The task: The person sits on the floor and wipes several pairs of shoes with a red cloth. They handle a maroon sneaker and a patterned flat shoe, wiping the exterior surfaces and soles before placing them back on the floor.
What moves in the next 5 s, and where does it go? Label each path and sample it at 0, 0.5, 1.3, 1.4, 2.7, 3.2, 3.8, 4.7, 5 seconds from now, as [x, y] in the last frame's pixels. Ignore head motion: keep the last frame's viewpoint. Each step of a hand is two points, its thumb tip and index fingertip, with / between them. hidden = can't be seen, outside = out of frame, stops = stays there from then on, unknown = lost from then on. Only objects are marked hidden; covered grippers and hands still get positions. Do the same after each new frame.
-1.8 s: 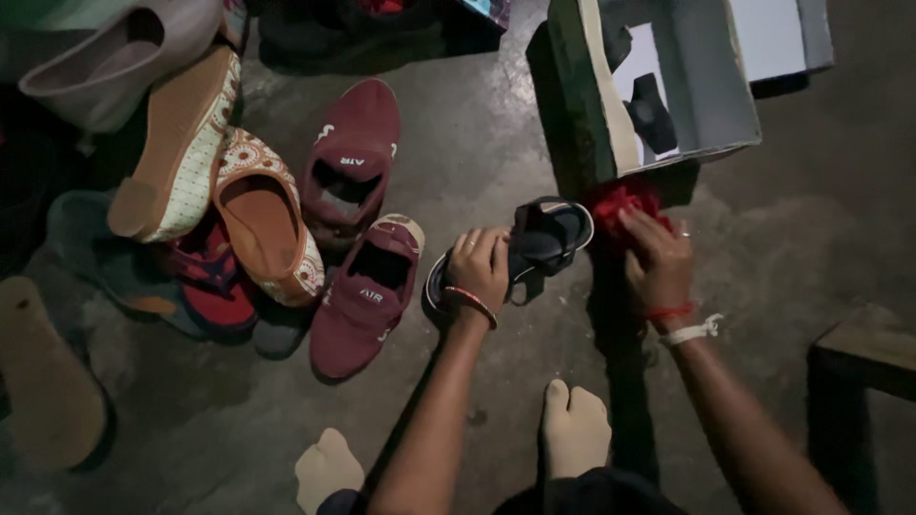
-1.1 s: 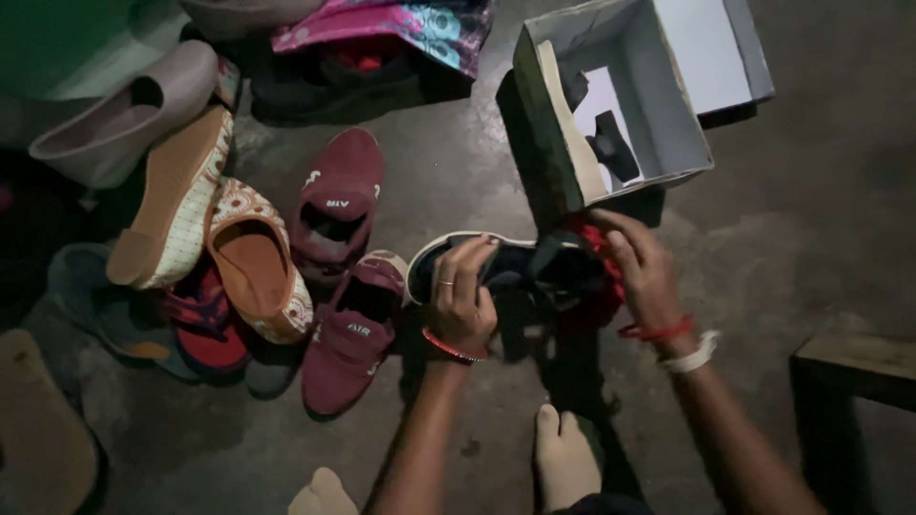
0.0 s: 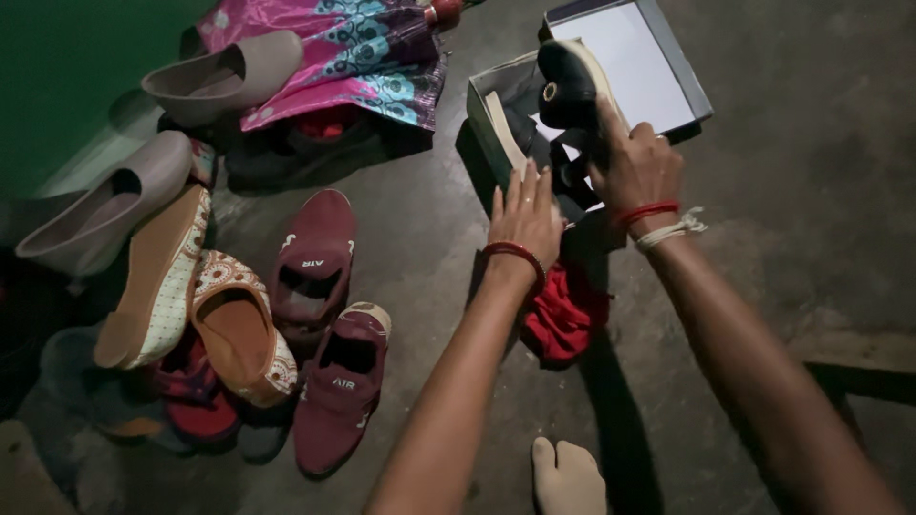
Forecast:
black sandal with cream sole: [580, 122] [581, 134] [577, 127] [569, 130] [591, 143] [591, 143] hidden hidden hidden
cardboard shoebox base: [544, 136] [551, 128] [559, 125] [552, 128] [564, 139] [514, 171] [493, 225] [504, 250] [503, 258]
Hello Barbie shoebox lid: [633, 64] [633, 64] [633, 64] [633, 64] [633, 64] [658, 72] [506, 139] [509, 179] [510, 182]
left hand: [559, 214]/[543, 165] [556, 227]/[533, 173] [556, 226]/[532, 170] [553, 231]/[527, 174] [531, 240]/[527, 181] [522, 261]/[505, 231] [378, 201]/[379, 191] [410, 204]/[398, 195] [416, 213]/[405, 194]
right hand: [594, 171]/[603, 100] [583, 168]/[606, 111] [567, 178]/[593, 138] [561, 182]/[579, 144] [654, 159]/[644, 137] [672, 150]/[674, 138] [656, 129]/[616, 146] [578, 205]/[610, 173] [590, 196]/[616, 170]

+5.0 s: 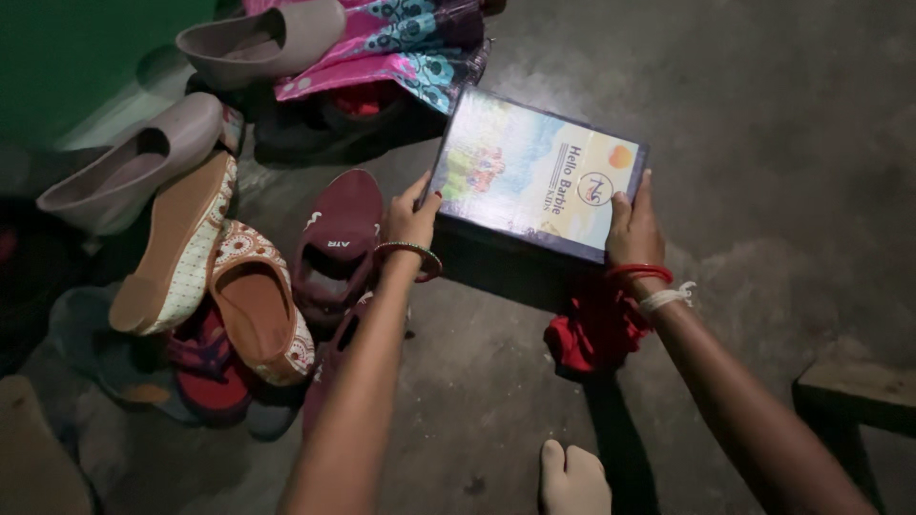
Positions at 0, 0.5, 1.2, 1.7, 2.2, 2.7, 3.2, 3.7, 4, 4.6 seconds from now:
red cloth: [595, 329] [582, 307] [554, 203] [516, 247] [434, 184] [610, 191] [640, 255] [728, 261] [589, 252] [571, 245]
cardboard shoebox base: [521, 253] [526, 256] [543, 282] [532, 278] [535, 247] [538, 211] [542, 169] [561, 214] [543, 238] [545, 237]
Hello Barbie shoebox lid: [540, 176] [526, 180] [542, 209] [544, 202] [548, 205] [535, 210] [553, 246] [564, 283] [561, 306] [557, 306]
left hand: [437, 199]/[426, 178] [439, 228]/[417, 202] [446, 233]/[433, 211] [456, 229]/[438, 214] [444, 227]/[445, 216] [464, 206]/[439, 194] [472, 240]/[429, 189] [479, 286]/[451, 203] [479, 314]/[443, 225] [480, 317]/[443, 220]
right hand: [619, 198]/[648, 172] [577, 305]/[608, 273] [529, 216]/[554, 167] [539, 277]/[520, 241] [441, 229]/[424, 191] [614, 179]/[635, 156] [648, 251]/[676, 220] [750, 272]/[757, 237] [574, 244]/[587, 205] [594, 233]/[586, 194]

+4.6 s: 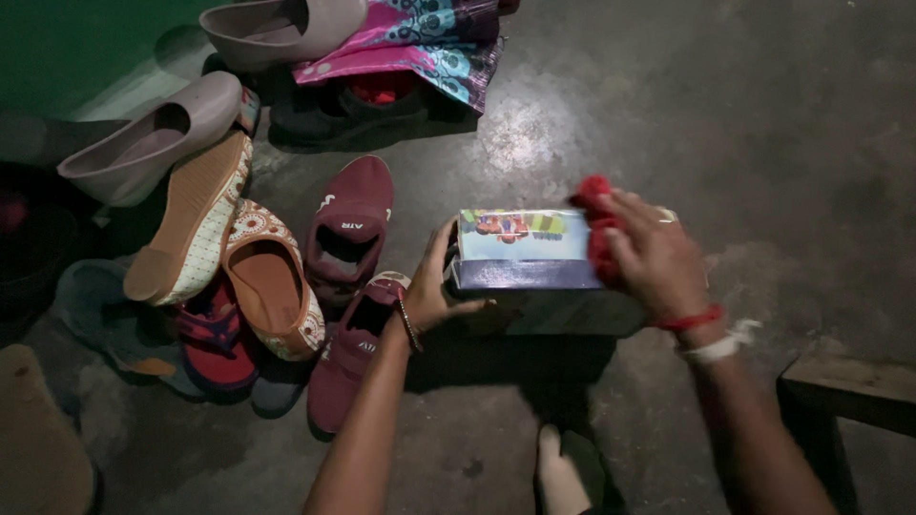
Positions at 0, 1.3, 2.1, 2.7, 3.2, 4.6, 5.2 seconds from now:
red cloth: [603, 226] [673, 210] [698, 140] [590, 212] [595, 242] [616, 223] [712, 79]
cardboard shoebox base: [555, 233] [563, 277] [600, 225] [682, 227] [531, 222] [517, 203] [592, 197]
Hello Barbie shoebox lid: [565, 299] [567, 189] [583, 137] [624, 136] [619, 200] [617, 187] [676, 237]
left hand: [491, 309]/[456, 214] [461, 199]/[489, 212] [484, 181]/[535, 201] [548, 178]/[601, 196] [576, 210]/[496, 224] [579, 240]/[463, 197] [612, 267]/[514, 158]
right hand: [604, 228]/[596, 193] [653, 247]/[679, 225] [730, 167]/[724, 127] [576, 270]/[572, 258] [581, 277]/[574, 255] [626, 253]/[626, 211] [723, 67]/[707, 48]

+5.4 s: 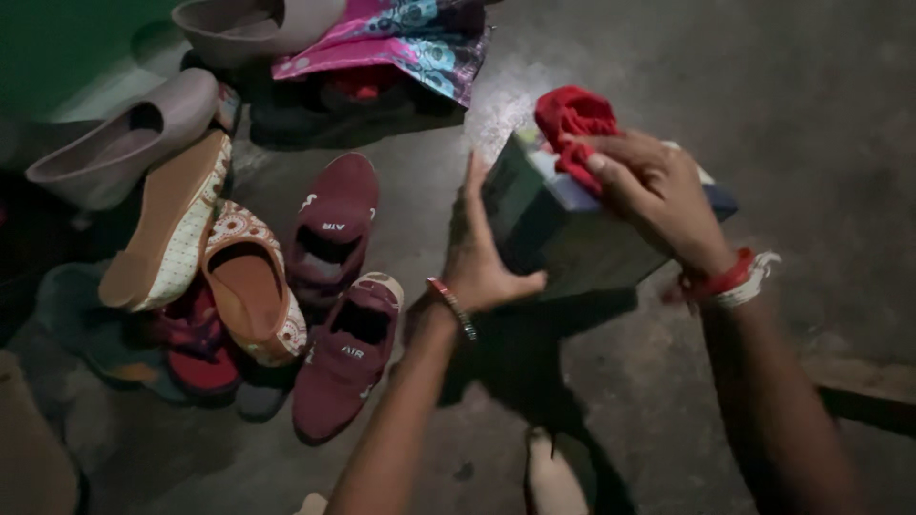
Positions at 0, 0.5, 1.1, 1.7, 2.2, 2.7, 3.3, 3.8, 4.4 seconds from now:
red cloth: [577, 132] [684, 195] [628, 258] [611, 210] [552, 217] [454, 277] [477, 290] [545, 260] [426, 347]
cardboard shoebox base: [537, 186] [561, 161] [544, 261] [584, 188] [546, 164] stops
Hello Barbie shoebox lid: [608, 243] [572, 236] [541, 173] [560, 115] [477, 122] stops
maroon AIR sneaker: [346, 358] [346, 358] [346, 358] [346, 358] [346, 358] [335, 339] [341, 331] [474, 277] [475, 284]
left hand: [540, 272]/[470, 160] [492, 265]/[433, 176] [470, 209]/[438, 201] [543, 200]/[488, 164] [471, 249]/[479, 209] [378, 306]/[364, 304] [393, 273]/[395, 284] [439, 257]/[449, 279] [433, 267]/[442, 297]
right hand: [605, 155]/[594, 135] [678, 184]/[658, 186] [636, 246]/[631, 240] [626, 187]/[605, 177] [550, 234]/[551, 226] [460, 312]/[448, 263] [496, 298]/[495, 268] [547, 263]/[553, 227] [489, 352]/[443, 339]

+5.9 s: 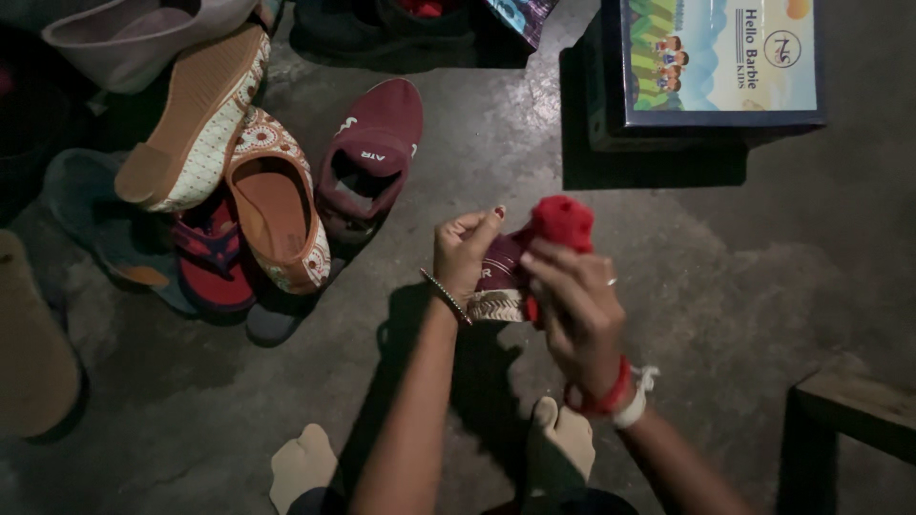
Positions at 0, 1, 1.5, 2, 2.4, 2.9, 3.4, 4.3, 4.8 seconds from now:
red cloth: [555, 240] [533, 245] [579, 240] [594, 242] [595, 246] [570, 250] [581, 259] [625, 221] [620, 222]
maroon AIR sneaker: [511, 275] [497, 275] [519, 276] [516, 276] [512, 275] [500, 269] [509, 263] [571, 286] [568, 284]
left hand: [499, 212]/[505, 229] [474, 223]/[480, 237] [505, 239]/[500, 262] [531, 278]/[498, 284] [524, 263]/[500, 280] [523, 268]/[508, 277] [479, 239]/[503, 228] [547, 265]/[586, 248] [544, 259]/[583, 248]
right hand: [553, 290]/[536, 262] [550, 286]/[552, 253] [594, 268]/[596, 235] [614, 261]/[617, 233] [615, 260]/[614, 236] [584, 267]/[587, 242] [608, 276]/[603, 229] [622, 236]/[621, 208] [614, 245]/[616, 218]

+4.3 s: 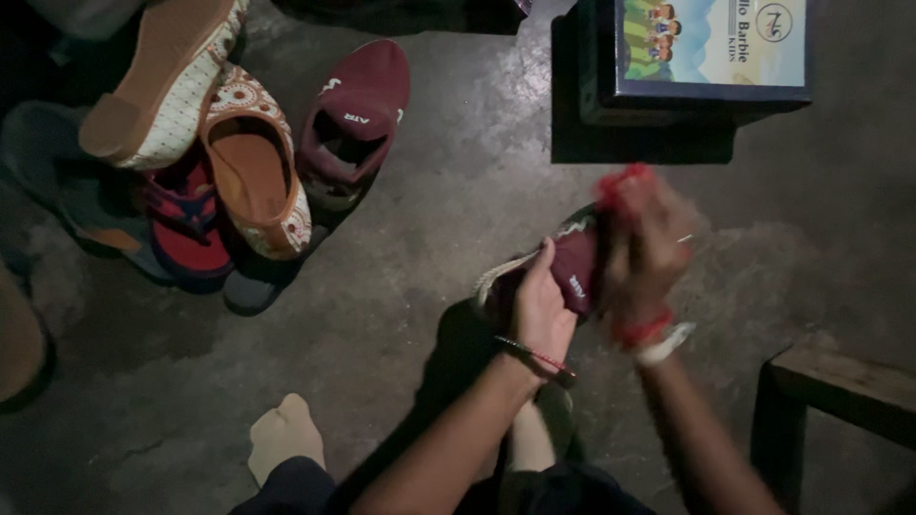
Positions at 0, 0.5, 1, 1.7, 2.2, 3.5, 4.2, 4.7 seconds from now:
red cloth: [625, 196] [619, 198] [555, 237] [652, 186] [646, 194] [664, 165] [567, 227] [586, 203]
maroon AIR sneaker: [568, 260] [565, 260] [573, 251] [548, 257] [563, 249] [581, 237] [573, 232] [537, 252]
left hand: [544, 239]/[584, 224] [542, 234]/[581, 225] [517, 241]/[555, 238] [567, 268]/[571, 255] [576, 292]/[571, 252] [505, 234]/[571, 227] [526, 254]/[550, 239] [562, 281]/[554, 260]
right hand: [622, 212]/[622, 183] [612, 222]/[616, 194] [566, 258]/[558, 237] [650, 184]/[667, 167] [655, 187]/[656, 163] [677, 163]/[675, 142] [585, 242]/[578, 229] [602, 224]/[599, 209]

